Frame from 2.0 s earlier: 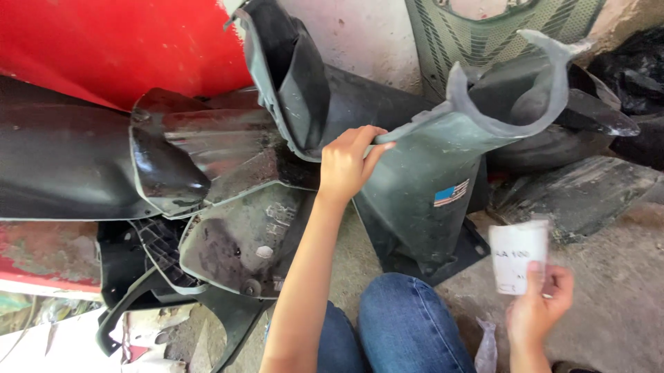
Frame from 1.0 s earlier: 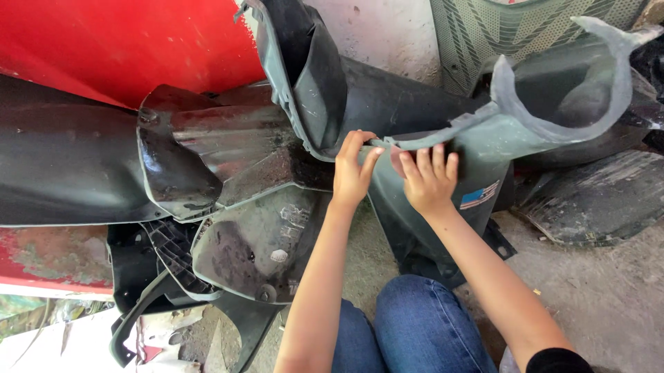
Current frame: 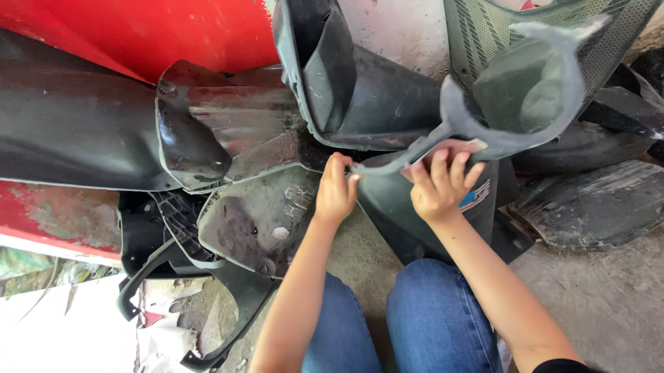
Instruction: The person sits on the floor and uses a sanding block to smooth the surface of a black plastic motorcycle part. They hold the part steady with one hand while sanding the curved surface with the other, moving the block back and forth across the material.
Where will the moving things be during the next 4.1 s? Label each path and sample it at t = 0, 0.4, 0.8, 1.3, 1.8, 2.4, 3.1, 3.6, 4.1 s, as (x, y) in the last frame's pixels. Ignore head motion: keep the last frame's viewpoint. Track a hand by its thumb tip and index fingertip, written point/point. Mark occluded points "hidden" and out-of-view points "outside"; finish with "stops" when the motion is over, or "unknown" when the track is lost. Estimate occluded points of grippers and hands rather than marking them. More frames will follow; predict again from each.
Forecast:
black plastic motorcycle panel with flag sticker: (472, 171) (455, 162) (489, 178) (470, 201) (512, 174) (437, 196) (349, 169) (282, 163) (330, 163)
folded reddish sandpaper: (441, 155) (404, 139) (442, 205) (535, 174) (535, 192) (535, 205) (553, 197) (471, 106) (507, 77)
left hand: (360, 172)/(349, 163) (354, 156)/(352, 142) (405, 185)/(388, 149) (504, 171)/(506, 101) (536, 143)/(515, 119) (395, 156)/(387, 152) (109, 295)/(126, 269) (111, 359)/(108, 314) (162, 332)/(167, 304)
right hand: (413, 169)/(415, 155) (393, 158)/(383, 144) (449, 211)/(452, 213) (519, 204)/(532, 183) (450, 169)/(445, 163) (534, 213)/(545, 204) (548, 207)/(555, 195) (481, 111)/(491, 104) (513, 85)/(516, 82)

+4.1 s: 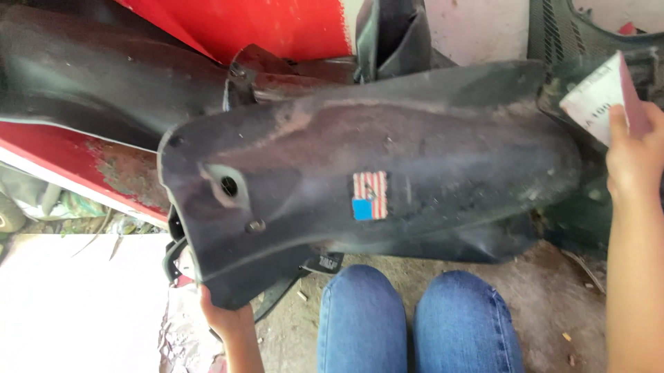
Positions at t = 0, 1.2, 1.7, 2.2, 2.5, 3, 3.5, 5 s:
black plastic motorcycle panel with flag sticker: (389, 161) (403, 170) (409, 182) (404, 182) (414, 172) (419, 172) (401, 176) (396, 178)
folded reddish sandpaper: (605, 102) (573, 131) (447, 184) (417, 143) (367, 166) (377, 160) (342, 164) (310, 178)
left hand: (200, 289)/(208, 265) (263, 284)/(252, 282) (270, 286)/(262, 286) (276, 285)/(268, 284) (278, 289)/(270, 288) (280, 289)/(273, 289) (283, 289)/(276, 291) (279, 284)/(272, 284)
right hand: (611, 111)/(615, 108) (573, 137)/(583, 129) (461, 190)/(458, 178) (436, 138)/(437, 138) (365, 197)/(356, 170) (351, 181)/(364, 159) (330, 189)/(331, 167) (299, 196)/(301, 182)

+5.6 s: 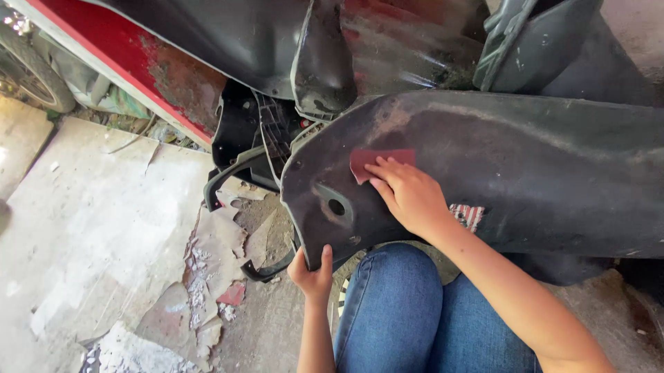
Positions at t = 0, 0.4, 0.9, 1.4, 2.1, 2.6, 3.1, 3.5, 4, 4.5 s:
black plastic motorcycle panel with flag sticker: (488, 174) (481, 174) (479, 174) (479, 172) (480, 170) (493, 170) (501, 172) (499, 178) (487, 167) (500, 167)
folded reddish sandpaper: (380, 163) (379, 162) (368, 172) (360, 179) (359, 179) (397, 170) (400, 166) (413, 124) (420, 130) (434, 115)
left hand: (326, 246)/(317, 243) (329, 249)/(319, 247) (330, 248)/(322, 249) (330, 248)/(311, 240) (325, 232)/(300, 229) (326, 222)/(286, 204) (340, 153)/(317, 134) (333, 139)/(324, 134) (337, 135)/(327, 131) (329, 111)/(321, 113)
right hand: (374, 182)/(372, 166) (371, 182)/(369, 162) (363, 193)/(361, 171) (351, 211)/(350, 175) (347, 209)/(347, 176) (418, 183)/(389, 169) (412, 185)/(386, 166) (437, 142)/(425, 110) (420, 152)/(413, 128) (446, 121)/(439, 95)

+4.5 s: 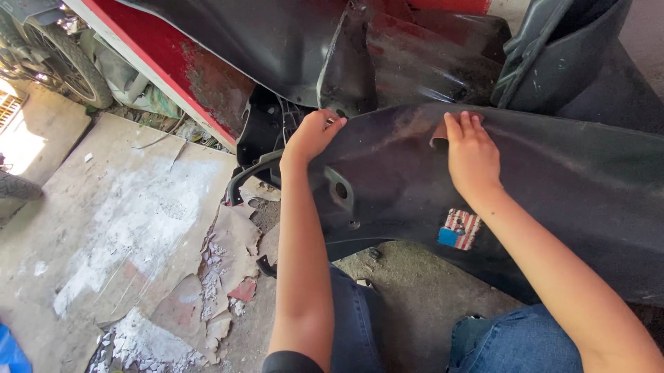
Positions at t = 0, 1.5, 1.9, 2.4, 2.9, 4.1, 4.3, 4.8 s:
black plastic motorcycle panel with flag sticker: (508, 186) (484, 181) (485, 182) (489, 181) (482, 179) stops
folded reddish sandpaper: (446, 133) (373, 175) (365, 178) (368, 180) (403, 118) (387, 150) (353, 170) (344, 176)
left hand: (345, 122)/(338, 124) (345, 130)/(338, 131) (344, 130)/(337, 131) (348, 134)/(336, 129) (348, 132)/(340, 130) (340, 123)/(339, 108) stops
right hand: (457, 139)/(452, 114) (374, 196)/(372, 172) (369, 194)/(370, 171) (370, 202)/(366, 173) (417, 136)/(422, 105) (412, 167)/(382, 151) (385, 181)/(354, 168) (377, 189)/(347, 173)

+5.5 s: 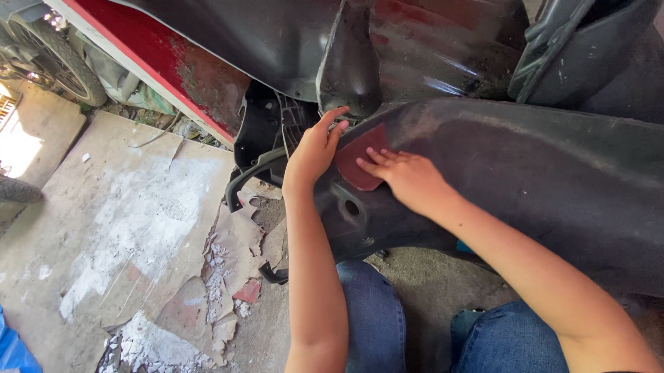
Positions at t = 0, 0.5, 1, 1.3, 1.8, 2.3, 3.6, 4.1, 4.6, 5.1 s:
black plastic motorcycle panel with flag sticker: (503, 181) (504, 182) (505, 184) (511, 182) (506, 185) (509, 183) (534, 186) (532, 189) (529, 189) (527, 188)
folded reddish sandpaper: (363, 157) (413, 139) (396, 151) (459, 106) (424, 128) (414, 150) (444, 111) (469, 102) (463, 119) (441, 143)
left hand: (345, 124)/(344, 108) (347, 125)/(346, 108) (354, 133)/(345, 111) (357, 140)/(347, 127) (358, 139)/(348, 124) (357, 139)/(349, 121) stops
right hand: (388, 174)/(362, 160) (423, 149)/(419, 140) (409, 166)/(398, 152) (456, 125)/(457, 108) (427, 147)/(417, 134) (422, 162)/(413, 153) (445, 129)/(440, 115) (458, 119)/(465, 108) (448, 140)/(451, 133) (448, 160)/(433, 145)

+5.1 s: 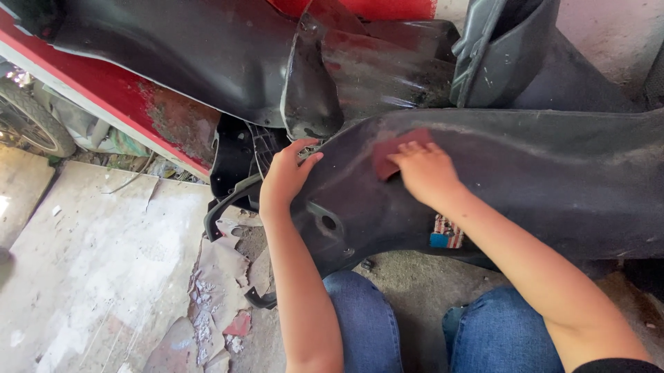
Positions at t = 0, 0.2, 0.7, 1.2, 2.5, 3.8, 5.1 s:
black plastic motorcycle panel with flag sticker: (477, 181) (482, 182) (490, 183) (494, 187) (492, 185) (483, 183) (478, 185)
folded reddish sandpaper: (400, 151) (423, 141) (442, 149) (459, 151) (434, 154) (424, 147) (433, 117)
right hand: (408, 166)/(394, 155) (422, 156)/(414, 139) (433, 169)/(431, 143) (443, 173)/(444, 151) (402, 187)/(414, 158) (411, 174)/(407, 146) (450, 130)/(430, 114)

